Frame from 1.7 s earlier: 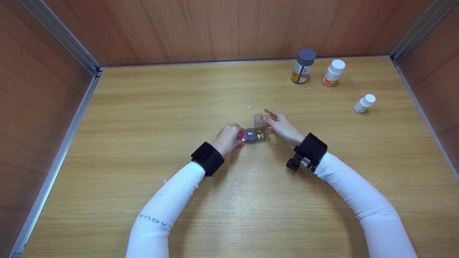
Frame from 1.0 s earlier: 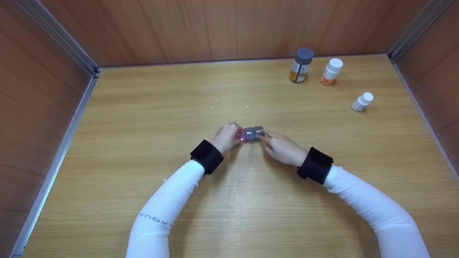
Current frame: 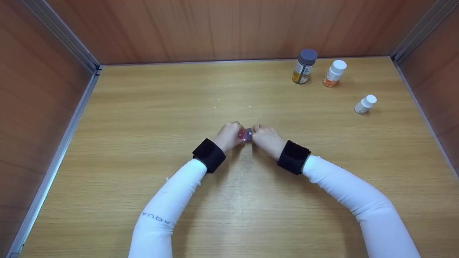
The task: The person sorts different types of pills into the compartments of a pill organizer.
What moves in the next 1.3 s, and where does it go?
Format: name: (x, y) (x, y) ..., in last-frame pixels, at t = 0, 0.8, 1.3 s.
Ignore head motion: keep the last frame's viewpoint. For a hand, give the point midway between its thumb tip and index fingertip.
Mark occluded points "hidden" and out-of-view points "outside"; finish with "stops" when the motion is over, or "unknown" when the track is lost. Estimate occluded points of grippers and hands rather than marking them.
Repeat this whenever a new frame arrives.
right hand: (252, 135) (247, 120) unknown

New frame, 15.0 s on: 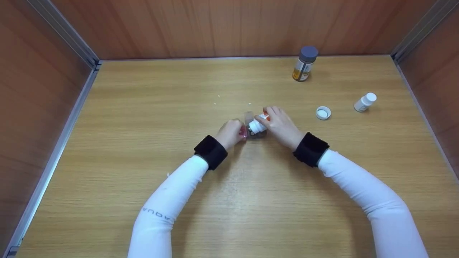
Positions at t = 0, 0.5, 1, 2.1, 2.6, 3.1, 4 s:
white pill bottle with orange label: (260, 124) (259, 124) (260, 123) (261, 141) (257, 144) (258, 143) hidden
left hand: (241, 136) (241, 136) (241, 136) (241, 135) (242, 132) (254, 144) unknown
right hand: (259, 119) (259, 120) (260, 119) (257, 141) (254, 145) (288, 122) unknown

